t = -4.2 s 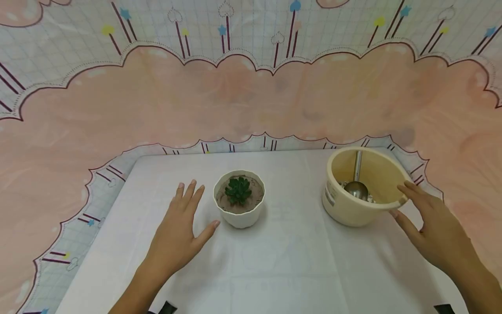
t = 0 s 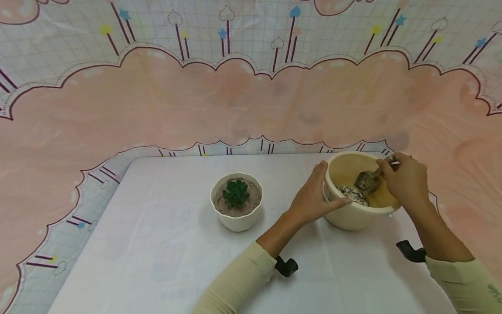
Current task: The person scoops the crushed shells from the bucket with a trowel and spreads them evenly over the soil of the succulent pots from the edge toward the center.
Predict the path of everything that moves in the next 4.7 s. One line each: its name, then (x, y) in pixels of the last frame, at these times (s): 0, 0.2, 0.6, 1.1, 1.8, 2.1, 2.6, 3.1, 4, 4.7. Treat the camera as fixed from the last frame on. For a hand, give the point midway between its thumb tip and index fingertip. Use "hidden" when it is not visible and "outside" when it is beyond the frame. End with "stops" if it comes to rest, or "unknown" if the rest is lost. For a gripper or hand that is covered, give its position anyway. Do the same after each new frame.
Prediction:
metal scoop trowel: (370, 178) (370, 179) (365, 181) (352, 177) (349, 176) (347, 178) (348, 187) (348, 187) (352, 184) (357, 172)
right hand: (376, 162) (374, 165) (370, 164) (363, 160) (357, 159) (352, 160) (347, 171) (348, 172) (355, 167) (370, 158)

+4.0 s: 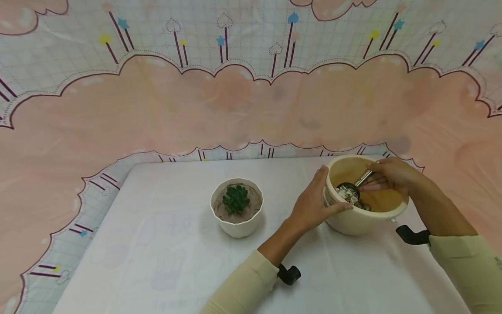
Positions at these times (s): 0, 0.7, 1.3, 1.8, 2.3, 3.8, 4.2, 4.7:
metal scoop trowel: (353, 188) (358, 176) (361, 175) (365, 171) (377, 168) (339, 164) (314, 172) (292, 179)
right hand: (355, 170) (371, 162) (377, 161) (382, 160) (395, 161) (360, 156) (335, 164) (313, 168)

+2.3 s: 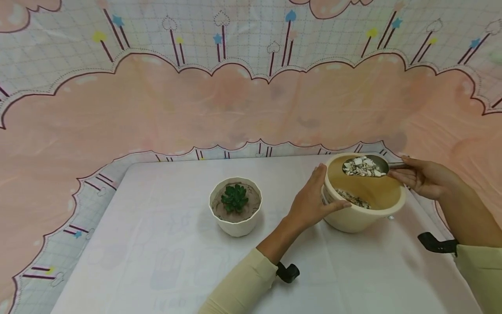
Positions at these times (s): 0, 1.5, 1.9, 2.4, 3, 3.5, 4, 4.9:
metal scoop trowel: (375, 166) (337, 163) (313, 171) (291, 178) (281, 187) stops
left hand: (330, 182) (302, 176) (276, 179) (249, 186) (227, 194) (224, 198) unknown
right hand: (392, 159) (358, 155) (334, 162) (312, 167) (302, 175) (306, 174) (308, 174) (302, 171)

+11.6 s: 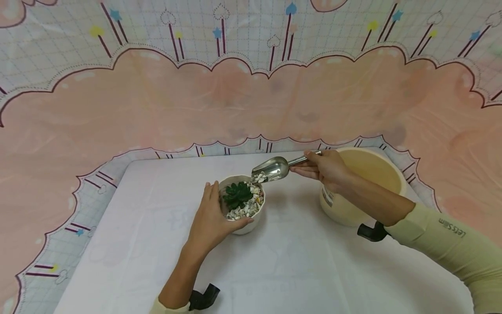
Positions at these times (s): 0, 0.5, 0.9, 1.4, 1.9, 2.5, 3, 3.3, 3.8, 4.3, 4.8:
metal scoop trowel: (279, 167) (279, 166) (279, 167) (274, 165) (273, 163) (275, 163) (280, 175) (280, 172) (288, 171) (331, 160) (377, 140)
right hand: (297, 154) (297, 153) (296, 153) (291, 150) (288, 148) (291, 145) (296, 154) (298, 154) (306, 153) (357, 144) (408, 127)

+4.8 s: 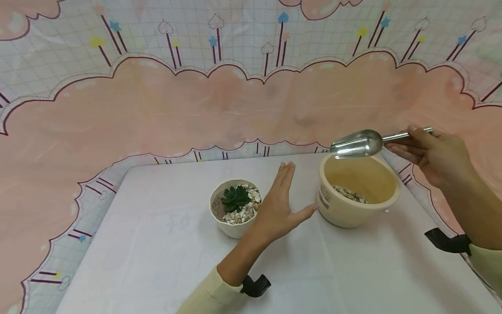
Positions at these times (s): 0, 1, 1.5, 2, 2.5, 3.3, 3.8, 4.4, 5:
metal scoop trowel: (369, 142) (348, 168) (354, 176) (358, 179) (362, 185) (347, 189) (346, 189) (345, 187) (349, 179)
left hand: (300, 183) (330, 182) stops
right hand: (398, 129) (346, 155) (347, 163) (352, 161) (356, 167) (348, 172) (345, 174) (347, 171) (359, 162)

